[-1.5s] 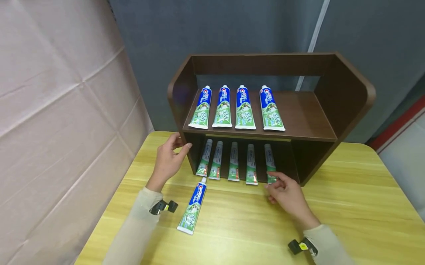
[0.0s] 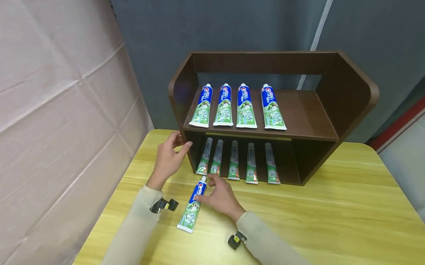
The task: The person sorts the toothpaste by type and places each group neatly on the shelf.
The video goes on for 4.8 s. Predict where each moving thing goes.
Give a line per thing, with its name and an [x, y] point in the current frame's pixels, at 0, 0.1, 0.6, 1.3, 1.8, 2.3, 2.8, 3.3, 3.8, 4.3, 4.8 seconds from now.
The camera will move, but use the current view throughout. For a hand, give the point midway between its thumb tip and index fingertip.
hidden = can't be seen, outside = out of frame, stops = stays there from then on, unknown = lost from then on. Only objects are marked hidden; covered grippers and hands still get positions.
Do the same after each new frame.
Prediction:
blue and green Crest toothpaste tube: [193, 205] [193, 205] [193, 205] [196, 211] [204, 213] [219, 207] [236, 202] [250, 194] [268, 180] [293, 148] [305, 118]
right hand: [201, 187] [199, 187] [198, 188] [199, 192] [203, 192] [218, 184] [232, 178] [246, 168] [268, 151] [296, 119] [308, 88]

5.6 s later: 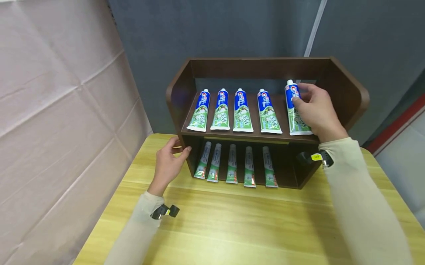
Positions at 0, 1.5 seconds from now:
right hand: [299, 87] [298, 96]

